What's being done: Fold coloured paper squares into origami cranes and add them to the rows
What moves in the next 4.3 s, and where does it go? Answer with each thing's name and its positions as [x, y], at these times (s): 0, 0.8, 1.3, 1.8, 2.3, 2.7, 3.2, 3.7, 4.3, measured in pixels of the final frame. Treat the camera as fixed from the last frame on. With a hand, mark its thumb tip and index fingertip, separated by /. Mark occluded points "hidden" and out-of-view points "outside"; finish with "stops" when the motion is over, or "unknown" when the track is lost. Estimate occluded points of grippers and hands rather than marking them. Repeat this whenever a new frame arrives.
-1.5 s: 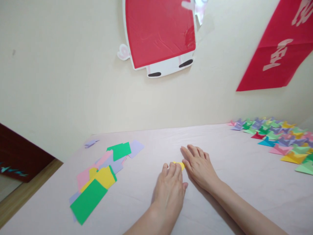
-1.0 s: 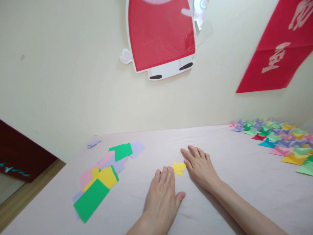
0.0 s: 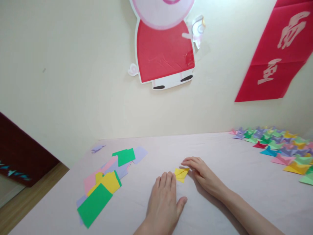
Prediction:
yellow folded origami paper: [181, 174] [181, 177] [180, 179] [182, 184] [180, 184] [181, 182] [183, 184] [181, 184] [180, 184]
left hand: [183, 195]/[175, 176] [171, 182]/[175, 168] [172, 181]/[182, 176] [183, 192]/[182, 186] [178, 188]/[180, 190] [182, 187]/[182, 189] [178, 180]/[180, 183] [178, 177]/[178, 180] [178, 173]/[180, 179]
right hand: [193, 169]/[181, 165] [185, 167]/[182, 166] [183, 173]/[181, 177] [190, 179]/[180, 176] [185, 181]/[183, 187] [187, 178]/[186, 184] [187, 175]/[186, 179] [182, 179]/[184, 180] [182, 178]/[182, 178]

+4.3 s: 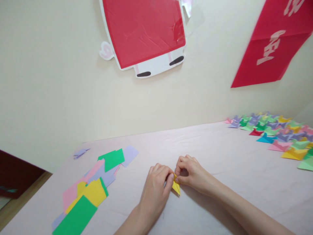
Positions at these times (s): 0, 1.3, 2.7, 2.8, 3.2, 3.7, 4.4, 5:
yellow folded origami paper: [176, 186] [174, 170] [173, 177] [177, 176] [180, 171] [175, 175] stops
left hand: [173, 175]/[175, 181] [180, 173]/[184, 172] [165, 179]/[168, 170] [173, 188]/[173, 172] [188, 199]/[177, 176] [185, 207]/[172, 182] [194, 206]/[177, 175] [181, 213]/[167, 183]
right hand: [177, 178]/[177, 179] [177, 169]/[175, 170] [175, 168]/[173, 169] [175, 167]/[173, 169] [178, 166]/[174, 164] [180, 164]/[173, 156] [180, 164]/[174, 155] [183, 162]/[175, 154]

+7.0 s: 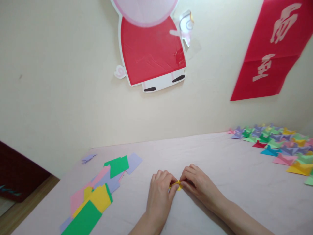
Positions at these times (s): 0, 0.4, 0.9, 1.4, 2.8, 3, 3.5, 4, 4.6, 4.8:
yellow folded origami paper: [178, 185] [179, 185] [178, 181] [173, 172] [178, 178] [178, 178] [177, 179] [176, 175] [178, 178] [181, 178]
left hand: [176, 183]/[177, 186] [177, 181]/[177, 185] [174, 178]/[175, 184] [168, 171]/[170, 177] [178, 177]/[178, 183] [178, 176]/[177, 183] [177, 177]/[177, 183] [176, 176]/[175, 184] [174, 174]/[175, 177] [178, 176]/[178, 180]
right hand: [181, 180]/[182, 186] [182, 180]/[184, 185] [186, 172]/[184, 175] [183, 171]/[184, 177] [180, 174]/[182, 179] [180, 174]/[181, 179] [180, 175]/[181, 179] [177, 177]/[181, 182] stops

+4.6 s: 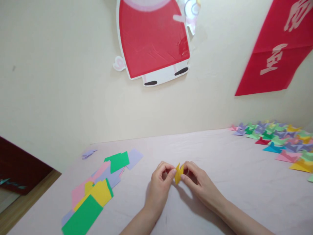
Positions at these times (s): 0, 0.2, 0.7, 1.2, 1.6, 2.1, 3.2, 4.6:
left hand: [175, 170]/[176, 174] [178, 172]/[179, 176] [177, 171]/[177, 176] [177, 171]/[178, 175] [180, 174]/[178, 178] [177, 173]/[177, 179] [181, 176]/[179, 183] [184, 176]/[181, 185]
right hand: [180, 173]/[182, 178] [180, 173]/[183, 179] [179, 175]/[181, 182] [179, 174]/[183, 182] [180, 173]/[188, 182] [180, 172]/[185, 179] [180, 173]/[179, 171] [182, 170]/[187, 176]

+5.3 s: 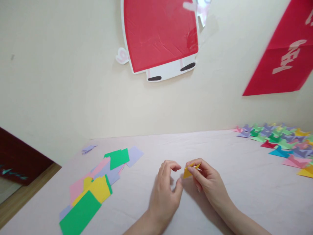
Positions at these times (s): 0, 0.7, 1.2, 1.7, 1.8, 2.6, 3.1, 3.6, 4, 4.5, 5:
yellow folded origami paper: [189, 171] [188, 172] [188, 176] [186, 177] [186, 177] [188, 176] [192, 170] [195, 172] [184, 173] [180, 176] [180, 175]
left hand: [177, 181]/[180, 171] [181, 177]/[184, 175] [183, 176]/[180, 179] [179, 173]/[178, 180] [179, 173]/[179, 180] [185, 172]/[182, 178] [184, 176]/[184, 179] [186, 179]/[186, 183] [182, 173]/[180, 180] [176, 166]/[174, 176] [178, 167]/[176, 177]
right hand: [189, 166]/[189, 169] [184, 172]/[185, 176] [185, 175]/[183, 179] [186, 173]/[183, 177] [186, 173]/[183, 176] [188, 174]/[184, 176] [187, 170]/[187, 176] [186, 170]/[189, 178] [185, 169]/[184, 165] [186, 174]/[180, 176] [183, 174]/[183, 177]

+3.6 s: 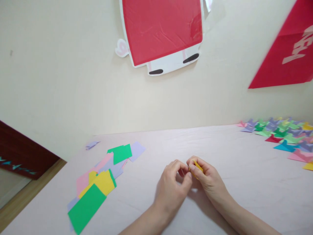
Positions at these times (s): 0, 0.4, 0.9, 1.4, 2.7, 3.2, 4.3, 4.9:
yellow folded origami paper: [198, 166] [186, 167] [182, 170] [183, 169] [184, 161] [184, 163] [184, 168] [187, 167]
left hand: [188, 173]/[189, 177] [184, 167]/[182, 173] [179, 160]/[176, 170] [180, 162]/[178, 171] [184, 166]/[181, 167] [180, 167]/[175, 163] [188, 171]/[187, 174] [189, 173]/[185, 179]
right hand: [188, 164]/[192, 172] [188, 163]/[187, 160] [189, 168]/[182, 170] [185, 168]/[186, 171] [187, 164]/[189, 166] [187, 162]/[186, 160] [187, 166]/[191, 174] [188, 161]/[188, 166]

